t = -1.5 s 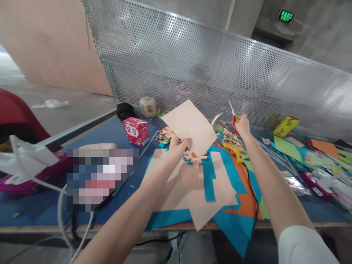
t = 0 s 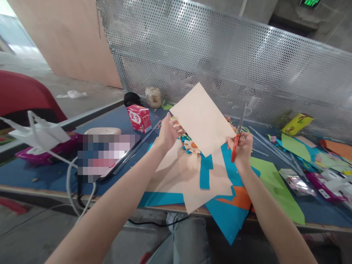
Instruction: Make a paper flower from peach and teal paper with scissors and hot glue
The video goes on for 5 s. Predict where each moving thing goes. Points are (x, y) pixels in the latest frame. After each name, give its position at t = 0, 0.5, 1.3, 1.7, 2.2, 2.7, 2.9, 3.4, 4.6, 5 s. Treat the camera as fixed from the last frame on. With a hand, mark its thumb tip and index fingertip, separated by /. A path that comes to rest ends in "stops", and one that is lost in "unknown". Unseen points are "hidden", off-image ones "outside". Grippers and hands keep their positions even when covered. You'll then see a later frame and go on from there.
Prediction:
peach paper sheet: (202, 120) (201, 109) (199, 130) (180, 102) (174, 99) (168, 99) (169, 99) (172, 101) (174, 102) (178, 105)
orange-handled scissors: (239, 134) (236, 137) (234, 138) (230, 145) (218, 156) stops
left hand: (174, 112)/(178, 116) (200, 135)/(197, 137) (185, 122)/(183, 124) (165, 107)/(164, 116) (159, 105)/(159, 114) (154, 106)/(154, 115) (156, 107)/(156, 117) (158, 108)/(158, 117) (160, 108)/(157, 119) (163, 109)/(162, 118)
right hand: (227, 138)/(241, 136) (224, 138)/(238, 137) (222, 140)/(234, 137) (217, 142)/(227, 139) (208, 160)/(216, 154) (210, 158)/(218, 152) (209, 158)/(217, 153) (209, 160)/(216, 153) stops

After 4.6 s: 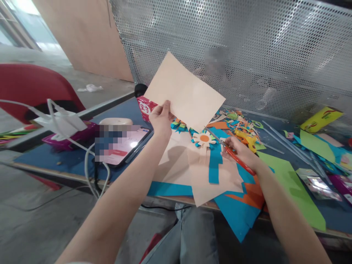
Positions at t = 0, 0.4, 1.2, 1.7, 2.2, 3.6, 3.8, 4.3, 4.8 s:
peach paper sheet: (184, 92) (188, 95) (194, 95) stops
left hand: (169, 98)/(166, 110) (173, 99)/(171, 109) (176, 101)/(176, 110) stops

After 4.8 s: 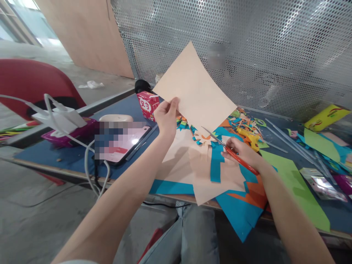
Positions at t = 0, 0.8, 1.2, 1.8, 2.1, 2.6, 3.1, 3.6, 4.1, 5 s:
peach paper sheet: (194, 90) (193, 92) (192, 92) (196, 94) (195, 94) (193, 94) (195, 94) (197, 95) (199, 95) (203, 104)
left hand: (177, 98)/(178, 106) (177, 99)/(177, 106) (178, 98)/(175, 108) (180, 99)/(177, 110) (180, 99)/(179, 108) (179, 99)/(177, 107) (180, 100)/(178, 108) (183, 102)/(182, 110) (186, 102)/(183, 109) (194, 107)/(189, 105)

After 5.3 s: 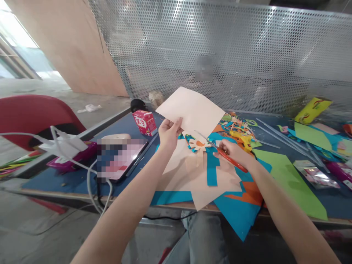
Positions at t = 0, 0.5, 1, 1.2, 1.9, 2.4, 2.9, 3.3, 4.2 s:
left hand: (183, 118)/(178, 118) (182, 118)/(178, 118) (182, 119)/(178, 119) (183, 119)/(178, 119) (184, 120)/(180, 119) (186, 120)/(181, 120) (188, 121)/(183, 120) (189, 122)/(185, 121) (191, 124)/(188, 124)

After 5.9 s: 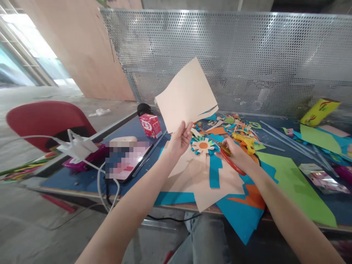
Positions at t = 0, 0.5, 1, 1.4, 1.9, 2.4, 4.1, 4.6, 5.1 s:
peach paper sheet: (186, 97) (200, 107) (190, 121) (190, 122) (188, 122) (188, 122) (180, 119) (199, 121) (202, 126)
orange-handled scissors: (225, 155) (224, 149) (224, 146) (224, 147) (224, 147) (223, 147) (235, 140) (245, 134) (244, 134)
left hand: (184, 122)/(184, 125) (193, 128)/(193, 129) (197, 131)/(199, 130) (199, 133)/(202, 131) (197, 133)/(198, 131) (197, 133)/(199, 131) (192, 130)/(194, 129) (210, 139)/(208, 140) (174, 116)/(198, 126)
right hand: (215, 154)/(224, 149) (215, 150)/(222, 146) (216, 147)/(222, 145) (215, 148)/(221, 147) (216, 149)/(221, 147) (216, 149)/(221, 147) (225, 138)/(231, 140) (229, 135)/(243, 136) (227, 138)/(240, 135)

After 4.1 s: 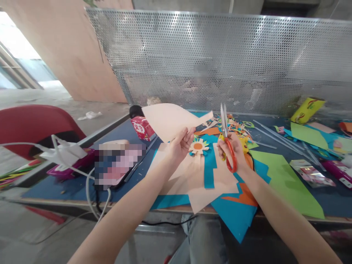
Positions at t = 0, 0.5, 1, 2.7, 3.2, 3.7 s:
peach paper sheet: (172, 121) (191, 122) (194, 127) (171, 119) (177, 120) (175, 120)
orange-handled scissors: (227, 139) (237, 133) (235, 133) (217, 148) (220, 147) hidden
left hand: (186, 132)/(187, 130) (203, 140)/(201, 140) (166, 117)/(191, 127) (172, 121)/(169, 116) (177, 124)/(173, 117) (177, 125)/(173, 116)
right hand: (217, 138)/(224, 140) (221, 135)/(235, 135) (219, 138)/(232, 134) (215, 150)/(210, 145) (216, 146)/(212, 139) unknown

